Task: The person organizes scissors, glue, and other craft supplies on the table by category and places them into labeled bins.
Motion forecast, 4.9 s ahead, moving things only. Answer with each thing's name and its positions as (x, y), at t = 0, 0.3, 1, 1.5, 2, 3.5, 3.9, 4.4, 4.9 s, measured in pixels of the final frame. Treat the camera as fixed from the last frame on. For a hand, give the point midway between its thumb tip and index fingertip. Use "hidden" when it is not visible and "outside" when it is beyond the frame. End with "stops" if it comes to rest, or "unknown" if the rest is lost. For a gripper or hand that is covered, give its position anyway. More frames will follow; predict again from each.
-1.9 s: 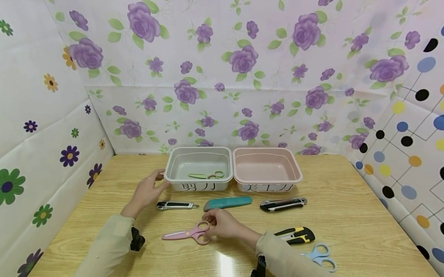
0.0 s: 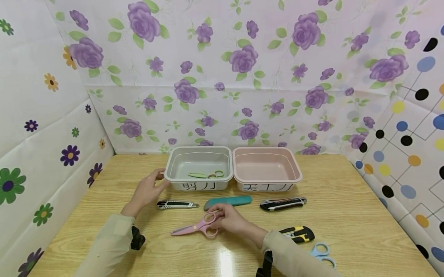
pink scissors: (198, 227) (200, 226) (204, 219) (204, 211) (206, 204) (209, 178) (212, 173) (214, 169) (214, 168)
right hand: (207, 217) (208, 216) (213, 210) (214, 203) (216, 195) (218, 170) (221, 166) (222, 164) (222, 163)

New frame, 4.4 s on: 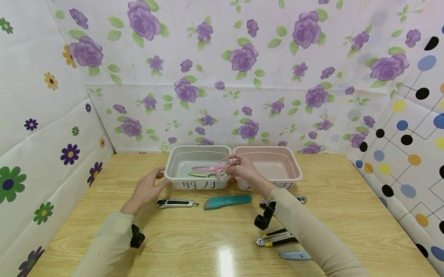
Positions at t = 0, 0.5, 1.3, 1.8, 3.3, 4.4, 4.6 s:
right hand: (222, 163) (222, 162) (218, 161) (217, 161) stops

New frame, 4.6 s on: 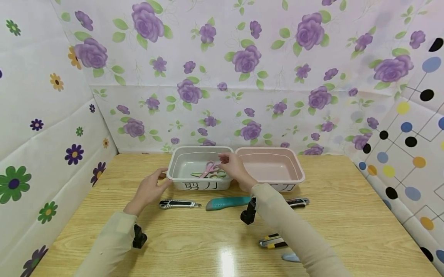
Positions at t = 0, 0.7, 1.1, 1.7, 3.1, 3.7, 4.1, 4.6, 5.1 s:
right hand: (217, 160) (224, 160) (227, 163) (238, 168) (276, 205) (292, 217) (306, 228) (316, 244) (316, 250)

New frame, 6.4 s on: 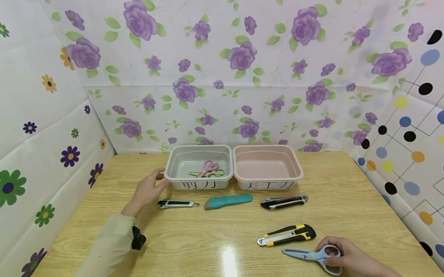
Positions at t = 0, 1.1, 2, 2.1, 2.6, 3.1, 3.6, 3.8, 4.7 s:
light blue scissors: (316, 256) (303, 234) (289, 212) (287, 209) (272, 199) (260, 194) (250, 190) (247, 189) (236, 178)
right hand: (315, 251) (303, 230) (289, 207) (287, 205) (272, 195) (260, 191) (250, 187) (247, 185) (237, 176)

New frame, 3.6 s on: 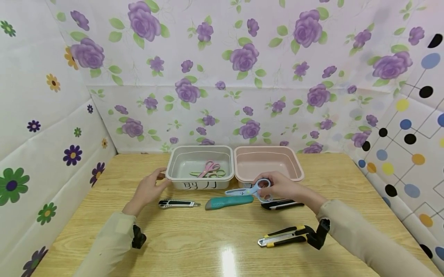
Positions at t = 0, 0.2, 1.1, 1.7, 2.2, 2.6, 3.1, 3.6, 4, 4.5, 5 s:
light blue scissors: (251, 191) (248, 189) (238, 179) (233, 174) (228, 171) (226, 170) (225, 168) (221, 168) (218, 168) (215, 169) (214, 171)
right hand: (251, 188) (248, 186) (238, 176) (234, 172) (230, 169) (227, 167) (227, 164) (224, 162) (220, 162) (218, 162) (214, 163)

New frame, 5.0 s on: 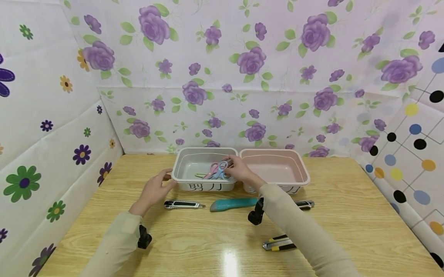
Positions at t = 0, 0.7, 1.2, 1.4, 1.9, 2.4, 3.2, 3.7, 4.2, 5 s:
yellow and black utility knife: (290, 242) (290, 242) (290, 242) (290, 242) (290, 242) (290, 242) (290, 242) (290, 242) (292, 240) (292, 230)
right hand: (219, 165) (222, 165) (226, 164) (229, 164) (238, 169) (257, 186) (299, 217) (301, 229) (297, 236) (296, 227)

